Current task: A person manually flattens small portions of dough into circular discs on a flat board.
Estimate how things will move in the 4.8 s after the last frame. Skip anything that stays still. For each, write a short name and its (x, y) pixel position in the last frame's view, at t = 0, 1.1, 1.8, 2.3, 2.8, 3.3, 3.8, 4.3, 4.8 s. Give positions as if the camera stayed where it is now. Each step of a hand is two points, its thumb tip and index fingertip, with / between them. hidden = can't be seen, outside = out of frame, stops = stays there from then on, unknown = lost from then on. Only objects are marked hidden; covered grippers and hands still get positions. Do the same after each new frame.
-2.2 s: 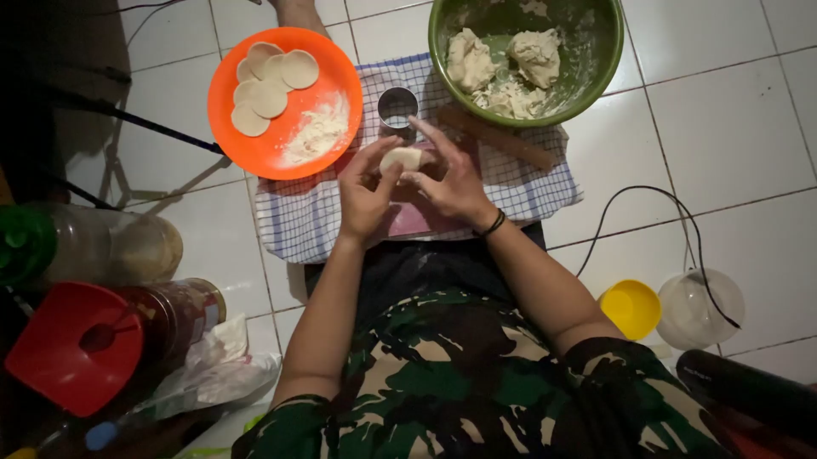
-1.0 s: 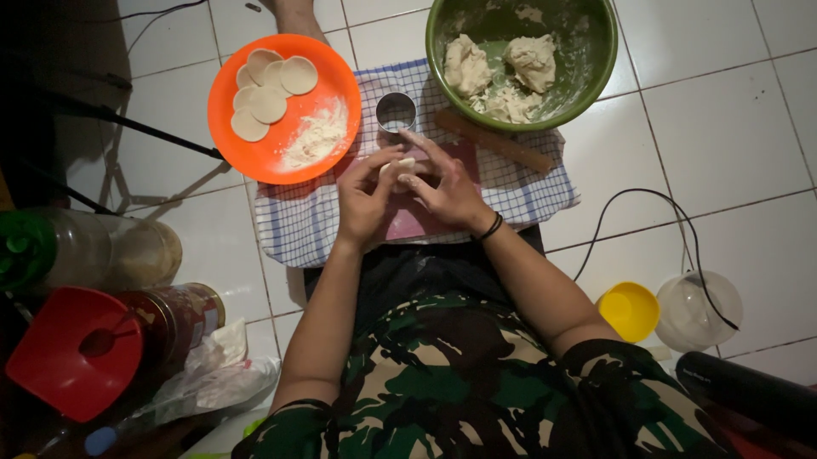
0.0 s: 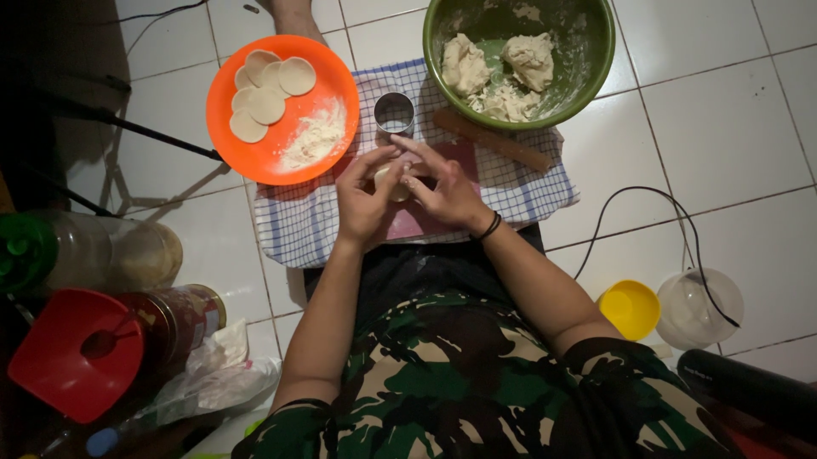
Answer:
small white dough disc: (394, 180) (393, 170) (401, 163) (404, 169) (400, 167) (409, 161) stops
left hand: (405, 167)/(397, 148) (394, 163)/(381, 141) (397, 166)/(384, 144) (398, 165)/(387, 146) (403, 167)/(394, 161) stops
right hand: (398, 182)/(392, 143) (401, 175)/(398, 132) (405, 167)/(405, 132) (408, 164)/(406, 151) (403, 166)/(400, 143) (415, 152)/(414, 151) (410, 160)/(409, 158) stops

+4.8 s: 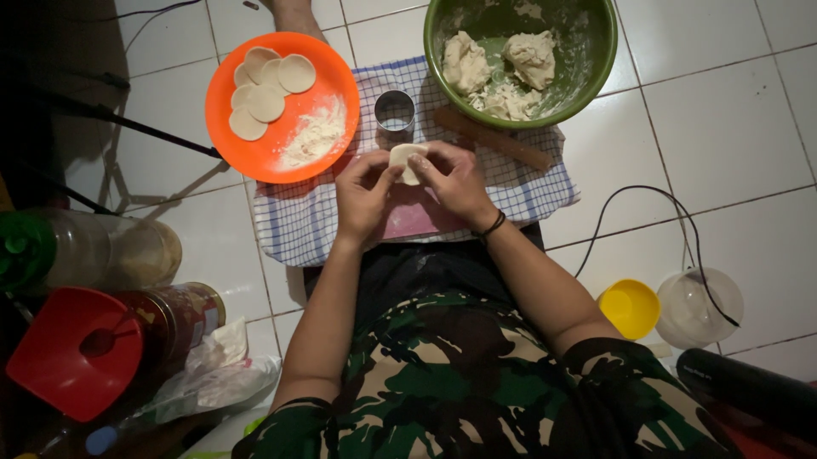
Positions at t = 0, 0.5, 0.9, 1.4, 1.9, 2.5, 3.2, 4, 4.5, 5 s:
small white dough disc: (406, 161) (408, 163) (408, 166) (403, 170) (395, 169) (395, 170) (396, 167) (396, 162) (387, 165) (393, 158)
left hand: (406, 169)/(400, 160) (398, 159)/(397, 155) (397, 154)/(396, 145) (397, 158)/(394, 143) (400, 159)/(392, 143) (400, 161)/(396, 145) (399, 158)/(395, 146) (400, 161)/(398, 148) (404, 164)/(397, 138) (399, 160)/(392, 133)
right hand: (410, 158)/(408, 154) (409, 165)/(408, 134) (409, 167)/(408, 137) (400, 172)/(396, 141) (393, 178)/(391, 139) (397, 180)/(392, 140) (396, 177)/(394, 137) (397, 178)/(390, 132) (401, 181)/(390, 128) (399, 180)/(396, 128)

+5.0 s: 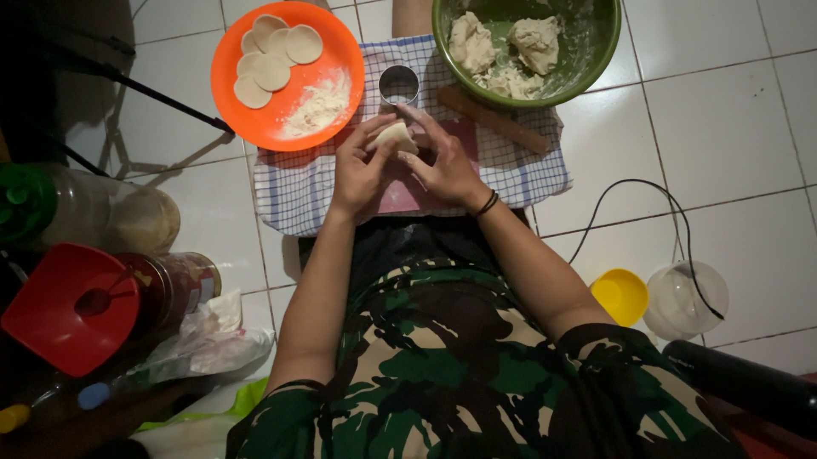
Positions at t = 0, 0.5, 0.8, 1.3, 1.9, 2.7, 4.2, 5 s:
left hand: (399, 141)/(394, 112) (396, 143)/(385, 113) (399, 143)/(391, 114) (392, 133)/(391, 126) (405, 145)/(397, 129) (386, 130)/(384, 121) (403, 144)/(396, 121) (396, 136)/(394, 128)
right hand: (398, 161)/(398, 107) (396, 159)/(399, 103) (401, 151)/(399, 130) (396, 158)/(395, 130) (402, 150)/(397, 121) (400, 165)/(395, 127) (411, 134)/(409, 123) (408, 139)/(408, 135)

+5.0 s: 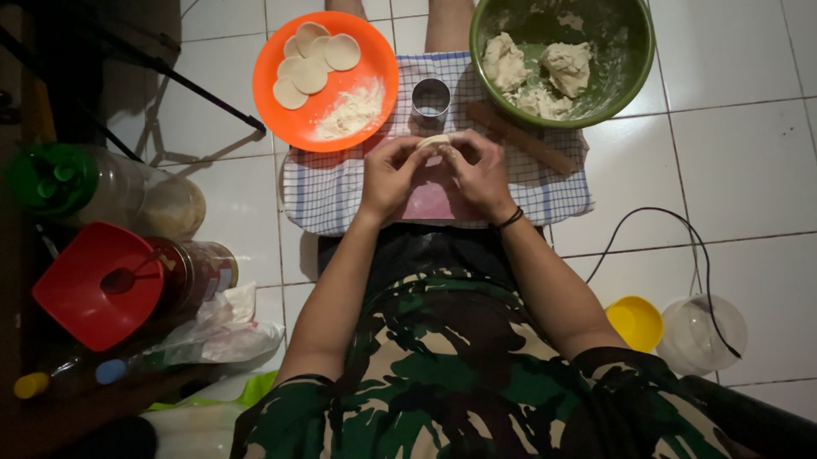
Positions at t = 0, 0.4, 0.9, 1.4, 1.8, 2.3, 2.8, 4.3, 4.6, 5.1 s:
right hand: (439, 149)/(440, 144) (440, 147)/(441, 134) (442, 146)/(442, 128) (443, 144)/(442, 123) (443, 148)/(441, 142) (439, 146)/(438, 132) (437, 147)/(441, 131) (436, 163)/(434, 131) (424, 176)/(426, 123) (428, 166)/(432, 120)

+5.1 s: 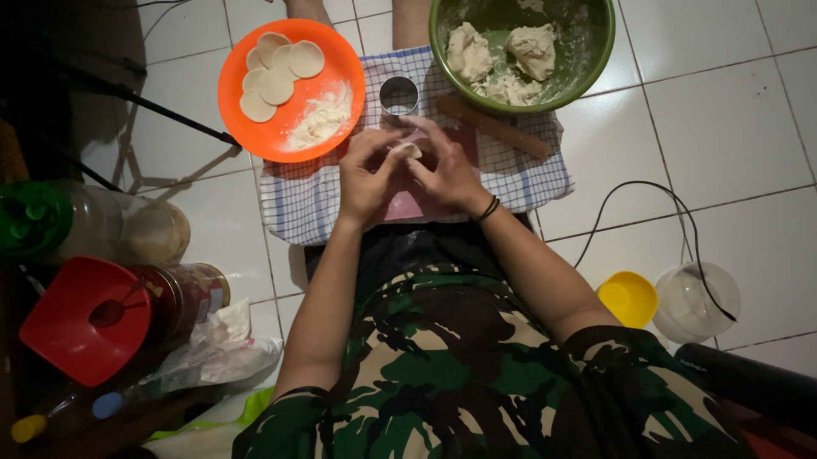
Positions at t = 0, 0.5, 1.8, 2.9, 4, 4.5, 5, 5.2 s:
left hand: (409, 153)/(403, 136) (395, 141)/(392, 120) (405, 149)/(392, 122) (403, 149)/(403, 130) (405, 147)/(406, 128) (395, 141)/(403, 127) (399, 148)/(406, 139) (389, 143)/(403, 133)

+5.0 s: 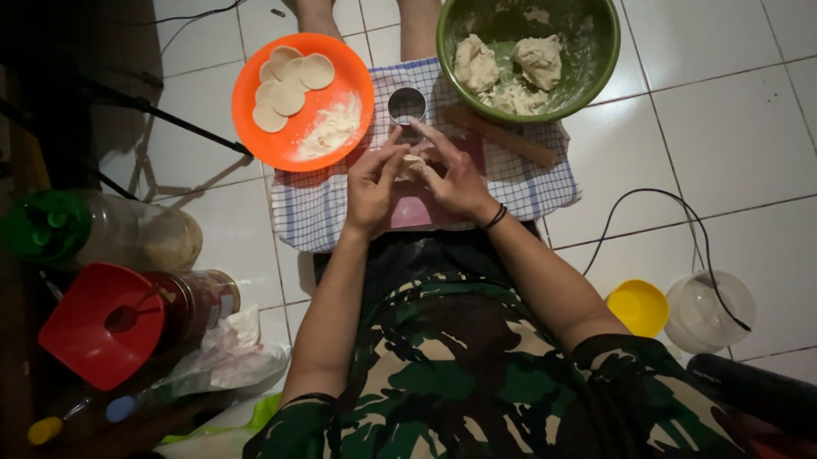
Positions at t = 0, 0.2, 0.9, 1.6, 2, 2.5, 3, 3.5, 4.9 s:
left hand: (401, 156)/(409, 147) (392, 152)/(405, 142) (407, 162)/(422, 155) (414, 167)/(420, 148) (405, 161)/(416, 155) stops

